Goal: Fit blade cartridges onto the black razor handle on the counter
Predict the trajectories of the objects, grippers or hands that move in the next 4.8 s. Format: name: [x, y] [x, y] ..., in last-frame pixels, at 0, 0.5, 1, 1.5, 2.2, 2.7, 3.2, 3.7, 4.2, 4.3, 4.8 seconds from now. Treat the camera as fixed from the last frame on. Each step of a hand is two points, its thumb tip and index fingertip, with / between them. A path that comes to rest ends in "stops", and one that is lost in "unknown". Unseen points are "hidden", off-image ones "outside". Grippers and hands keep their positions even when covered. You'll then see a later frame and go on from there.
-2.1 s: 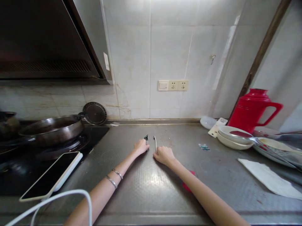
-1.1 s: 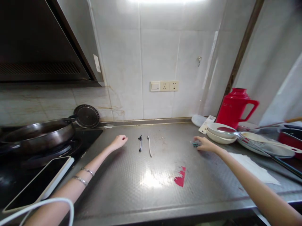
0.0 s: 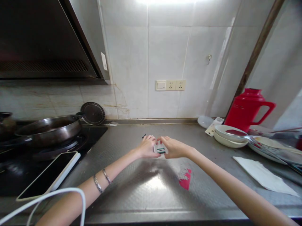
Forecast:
black razor handle: [144, 145] [144, 145] [144, 145] [144, 145] [144, 145] [144, 145] [144, 145] [144, 145] [145, 137] [144, 137] [143, 129]
clear pack of blue-green blade cartridges: [160, 149] [159, 140] stops
black razor blade cartridge: [144, 136] [144, 136] [144, 136] [144, 136] [144, 136] [144, 136] [144, 136] [144, 136] [144, 136] [143, 136] [144, 126]
left hand: [161, 157]/[159, 145] [159, 146]/[158, 140] [161, 146]/[158, 143] [160, 144]/[158, 138] [131, 141]/[131, 139] [131, 142]/[131, 139] [131, 142]/[131, 139] [132, 141]/[134, 139] [146, 144]/[143, 144] [146, 144]/[144, 145] [145, 135]/[143, 138]
right hand: [167, 155]/[158, 145] [171, 146]/[164, 131] [174, 151]/[166, 137] [175, 148]/[169, 137] [180, 143]/[178, 140] [180, 143]/[179, 141] [181, 143]/[179, 141] [181, 143]/[179, 141] [180, 143]/[179, 140] [181, 143]/[179, 141] [180, 140]/[180, 134]

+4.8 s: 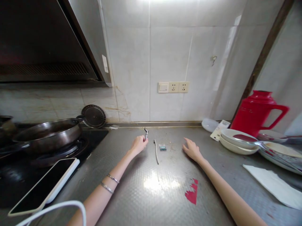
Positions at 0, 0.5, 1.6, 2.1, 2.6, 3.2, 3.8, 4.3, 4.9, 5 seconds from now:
black razor handle: [146, 136] [153, 133] [154, 144] hidden hidden [162, 132] [154, 137] [145, 130] [147, 133] [147, 135]
white toothbrush: [156, 152] [156, 152] [156, 152] [156, 152] [156, 152] [156, 152] [156, 152] [156, 151] [157, 139] [159, 136]
black razor blade cartridge: [146, 130] [156, 126] [150, 138] hidden hidden [149, 139] stops
left hand: [147, 139]/[146, 143] [153, 137]/[152, 140] [134, 134]/[137, 137] [132, 137]/[135, 139] [132, 137]/[135, 139] [135, 136]/[137, 138] [160, 142]/[160, 139] [150, 132]/[149, 132] [153, 136]/[151, 136] [152, 139]/[151, 138]
right hand: [184, 145]/[184, 138] [158, 130]/[153, 130] [152, 137]/[150, 141] unknown

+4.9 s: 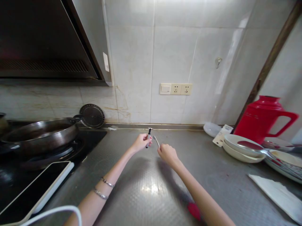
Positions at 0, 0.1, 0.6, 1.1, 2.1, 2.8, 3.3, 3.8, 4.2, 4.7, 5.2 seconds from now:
black razor handle: [148, 139] [147, 141] [147, 150] [147, 153] [149, 152] [150, 153] [152, 156] stops
white toothbrush: [158, 144] [161, 140] [165, 140] [162, 146] [163, 147] [166, 147] [167, 147] [169, 148] [173, 148] [169, 153] [169, 151]
left hand: [153, 140]/[152, 139] [152, 143]/[151, 142] [152, 155]/[152, 153] [152, 154]/[153, 152] [153, 156]/[154, 152] [153, 156]/[154, 153] [155, 158]/[155, 155] [156, 159]/[156, 157] stops
right hand: [159, 149]/[160, 152] [162, 145]/[162, 147] [169, 145]/[163, 140] [166, 149]/[162, 145] [167, 148]/[162, 145] [168, 147]/[164, 145] [168, 148]/[164, 145] [170, 148]/[165, 146] [172, 149]/[167, 146] [170, 152]/[165, 149] [169, 150]/[165, 148]

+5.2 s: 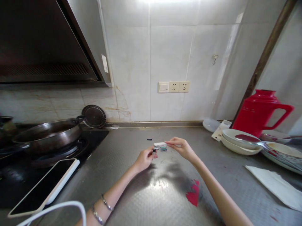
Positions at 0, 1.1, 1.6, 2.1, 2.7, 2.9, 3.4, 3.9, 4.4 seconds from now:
black razor handle: [153, 151] [152, 150] [152, 149] [151, 136] [154, 135] [154, 134] [154, 130] stops
white toothbrush: [166, 144] [165, 145] [165, 143] [167, 120] [173, 121] [173, 120] [172, 122] [170, 126] [173, 125]
left hand: [156, 155]/[157, 154] [156, 153]/[155, 152] [155, 153]/[156, 151] [155, 140]/[155, 138] [159, 137]/[160, 133] [160, 136]/[158, 132] [158, 131]/[156, 132] [158, 131]/[157, 135] [156, 131]/[155, 137]
right hand: [168, 145]/[164, 144] [167, 147]/[163, 144] [168, 145]/[163, 143] [170, 124]/[166, 119] [174, 123]/[169, 121] [174, 122]/[170, 121] [173, 122]/[173, 129] [170, 127]/[172, 131] [174, 125]/[175, 129]

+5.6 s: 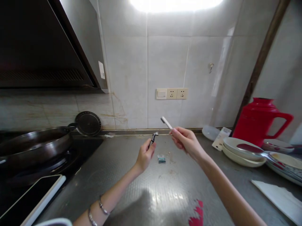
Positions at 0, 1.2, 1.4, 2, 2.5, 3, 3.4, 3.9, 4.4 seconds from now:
white toothbrush: [172, 129] [160, 160] [162, 153] [160, 156] [161, 153] [159, 158] [158, 160] [161, 157] [163, 151]
right hand: [173, 131]/[172, 137] [161, 146]/[159, 157] [161, 146]/[159, 157] [160, 145]/[157, 154] [161, 144]/[158, 153] [160, 145]/[157, 155] [160, 147]/[157, 156] [162, 146]/[158, 155] [162, 145]/[158, 152]

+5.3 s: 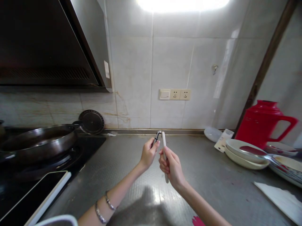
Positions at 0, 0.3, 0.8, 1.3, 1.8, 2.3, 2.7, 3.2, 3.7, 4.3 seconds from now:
black razor handle: [155, 139] [153, 138] [154, 139] [154, 138] [155, 138] [155, 138] [156, 139] [157, 143] [155, 146] [150, 139]
white toothbrush: [165, 154] [171, 153] [166, 153] [165, 152] [165, 155] [162, 161] [162, 161] [165, 155] stops
left hand: [160, 141]/[156, 148] [157, 139]/[156, 141] [154, 139]/[157, 146] [155, 139]/[156, 146] [156, 140]/[157, 147] [156, 140]/[156, 148] [156, 141]/[156, 148] [157, 141]/[158, 150] [156, 141]/[156, 151] [150, 137]/[150, 146]

